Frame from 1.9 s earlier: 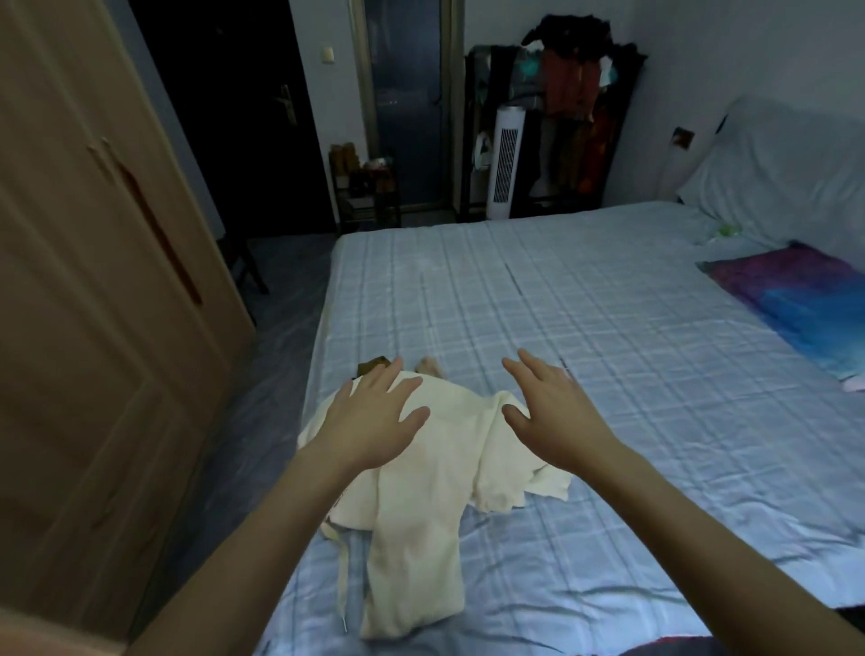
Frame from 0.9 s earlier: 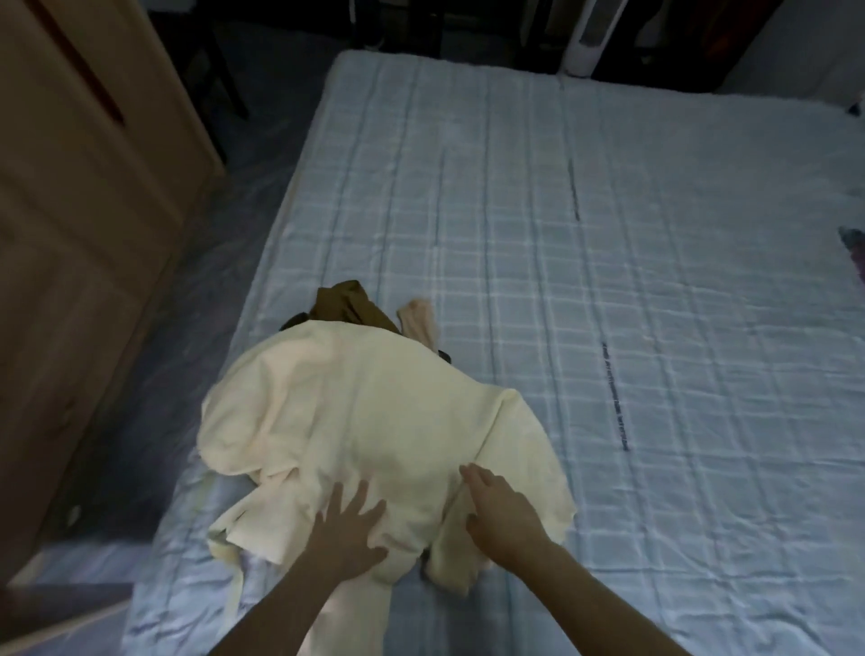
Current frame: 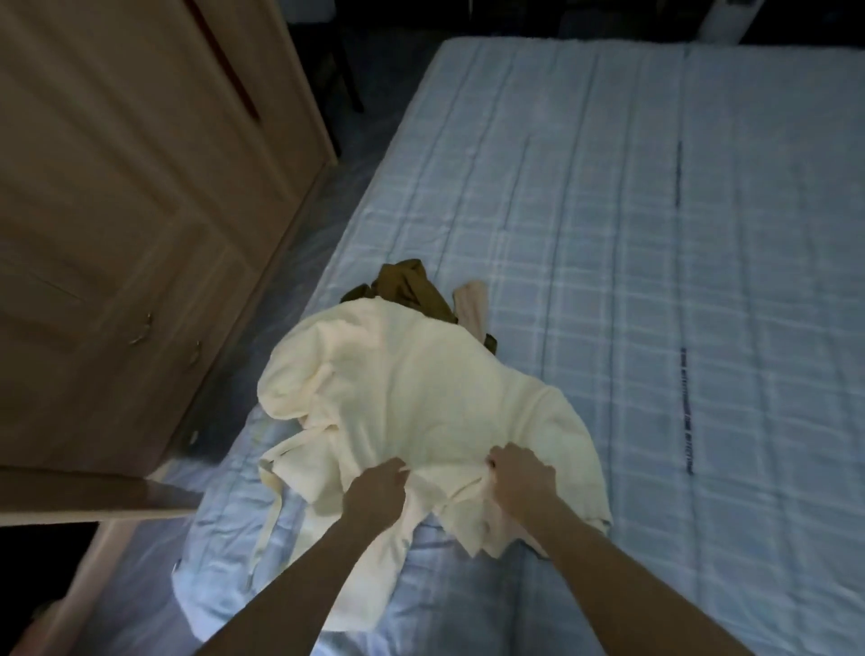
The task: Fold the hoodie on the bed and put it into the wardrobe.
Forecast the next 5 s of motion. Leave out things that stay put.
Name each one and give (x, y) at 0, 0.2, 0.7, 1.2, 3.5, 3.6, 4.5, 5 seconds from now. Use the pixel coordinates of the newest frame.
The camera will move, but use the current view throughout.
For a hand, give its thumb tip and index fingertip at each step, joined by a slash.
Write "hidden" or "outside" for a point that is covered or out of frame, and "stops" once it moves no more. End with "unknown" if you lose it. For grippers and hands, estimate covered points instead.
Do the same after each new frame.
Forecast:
cream hoodie with VICTORY print: (426, 406) (431, 428) (476, 489) (632, 549) (773, 355) (776, 353) (700, 397) (703, 387)
left hand: (403, 470)/(404, 469) (452, 515)/(423, 500) (528, 506)/(471, 513) unknown
right hand: (502, 469)/(493, 464) (532, 529)/(525, 518) outside/(729, 630) outside outside outside (728, 407)/(747, 383) (596, 504)/(599, 474)

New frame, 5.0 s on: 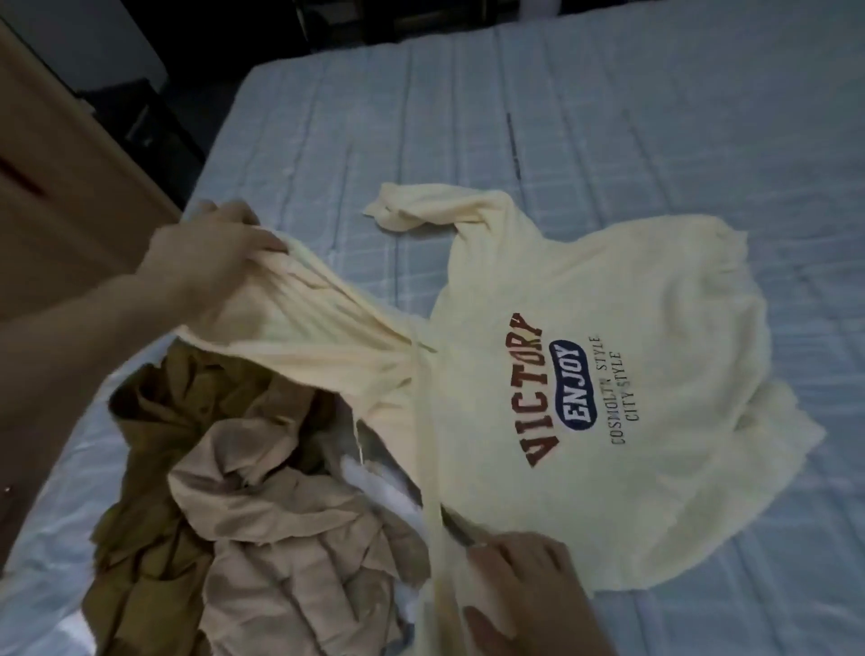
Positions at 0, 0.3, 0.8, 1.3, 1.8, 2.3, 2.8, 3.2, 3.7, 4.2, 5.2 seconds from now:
cream hoodie with VICTORY print: (574, 385) (552, 365) (558, 374) (606, 373) (605, 411) (592, 409) (585, 381) (589, 386) (621, 401) (612, 442) outside
left hand: (243, 253)/(280, 239) (342, 427)/(365, 378) (584, 592)/(566, 550) (632, 551)/(620, 543) (635, 611)/(622, 603) (689, 561)/(657, 561) (569, 354)/(558, 310) (581, 364)/(565, 315) (560, 408)/(548, 375) outside outside
right hand: (468, 614)/(468, 559) (508, 572)/(492, 532) (741, 479)/(749, 427) outside outside outside (782, 278)/(791, 285) (783, 261)/(815, 247) (679, 397)/(682, 362) (671, 624)/(643, 570) outside

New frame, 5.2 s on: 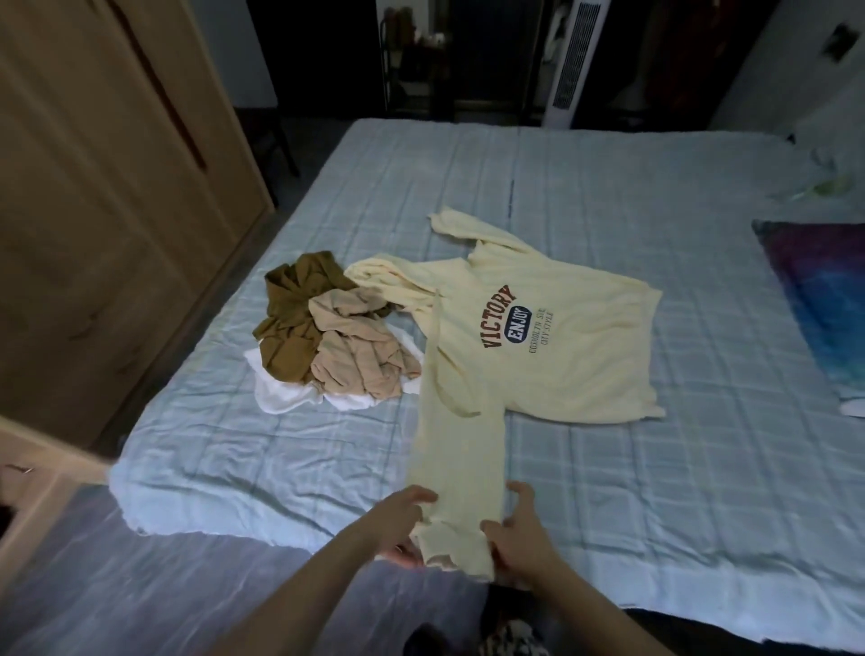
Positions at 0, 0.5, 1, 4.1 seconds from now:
cream hoodie with VICTORY print: (520, 331) (520, 315) (519, 307) (502, 288)
left hand: (414, 520)/(438, 503) (433, 443)/(433, 464) (441, 422)/(440, 409) (505, 273)/(505, 262)
right hand: (478, 529)/(501, 504) (472, 498)/(461, 491) (488, 413)/(467, 414) (522, 187)/(528, 189)

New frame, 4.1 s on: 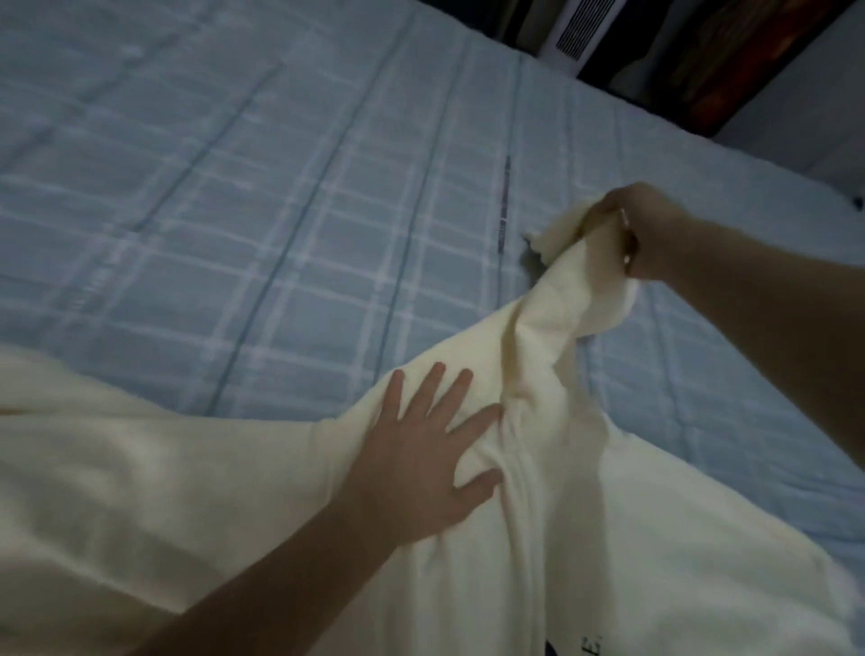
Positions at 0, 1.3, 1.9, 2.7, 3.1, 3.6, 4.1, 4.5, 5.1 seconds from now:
cream hoodie with VICTORY print: (473, 555) (536, 625) outside outside outside outside outside hidden outside
left hand: (487, 478)/(483, 417) (492, 469)/(491, 402) (452, 480)/(438, 441) outside outside outside outside unknown
right hand: (586, 204)/(592, 213) outside outside outside (441, 535)/(488, 471) (436, 541)/(480, 475) outside unknown

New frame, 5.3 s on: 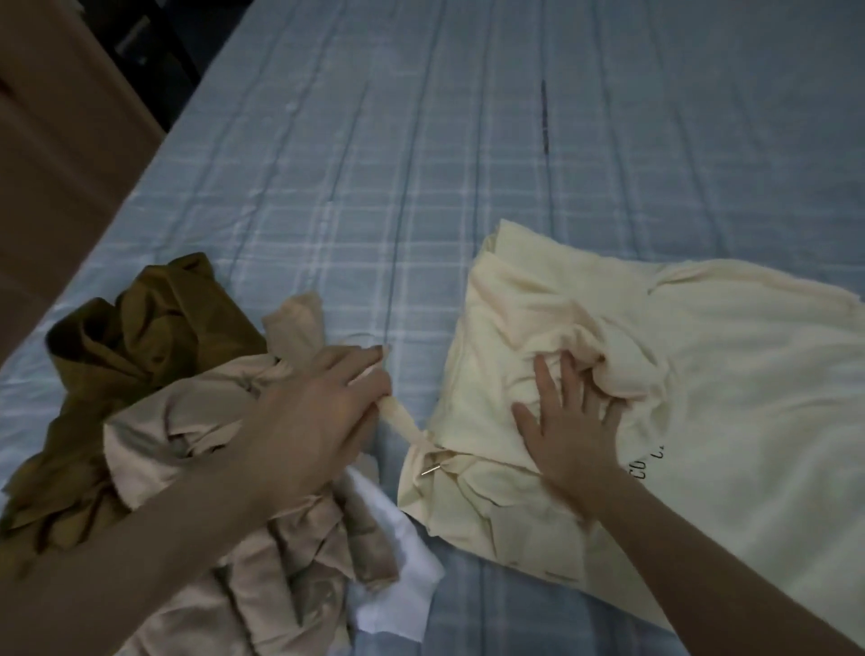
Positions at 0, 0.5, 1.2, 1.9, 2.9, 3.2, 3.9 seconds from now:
cream hoodie with VICTORY print: (642, 419) (655, 438) (657, 418) (680, 449) (848, 490) (791, 472) (806, 486)
left hand: (373, 405)/(381, 399) (537, 347)/(543, 303) (537, 312)/(518, 313) (562, 341)/(549, 313) outside (799, 354)/(823, 316) (764, 345)/(778, 311)
right hand: (517, 406)/(538, 362) (594, 372)/(612, 321) (576, 381)/(607, 333) (585, 400)/(635, 357) outside (788, 494)/(814, 451) (790, 523)/(821, 470)

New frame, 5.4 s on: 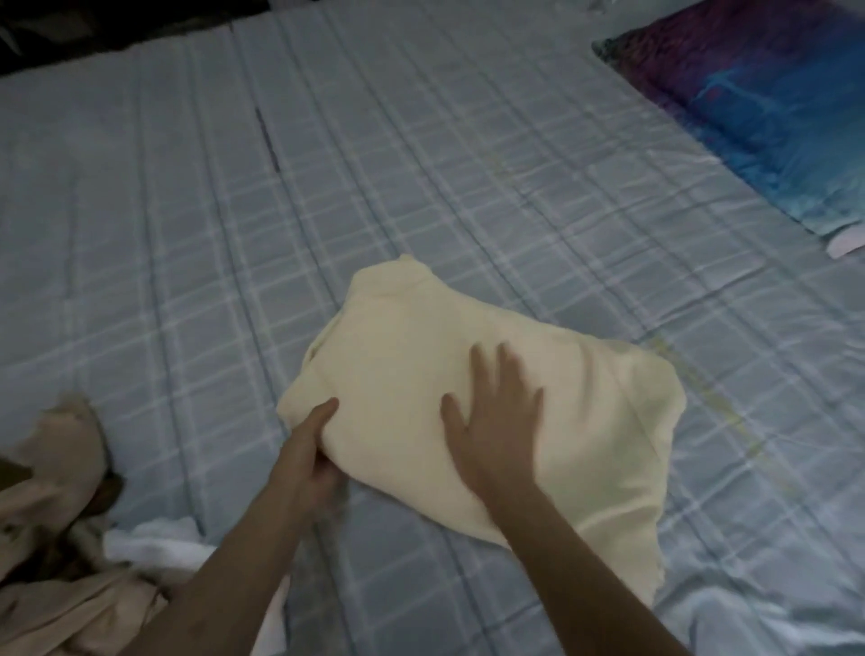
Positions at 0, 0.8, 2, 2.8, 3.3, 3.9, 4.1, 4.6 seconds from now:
cream hoodie with VICTORY print: (493, 413) (564, 427) (586, 446) (592, 471) (598, 471) hidden hidden hidden
left hand: (350, 404)/(353, 400) (600, 527)/(607, 498) (475, 510)/(507, 477) (543, 484)/(490, 431) (505, 466)/(506, 376) unknown
right hand: (450, 396)/(480, 351) (658, 407)/(655, 408) (511, 381)/(501, 350) (567, 394)/(478, 361) (644, 426)/(573, 329) unknown

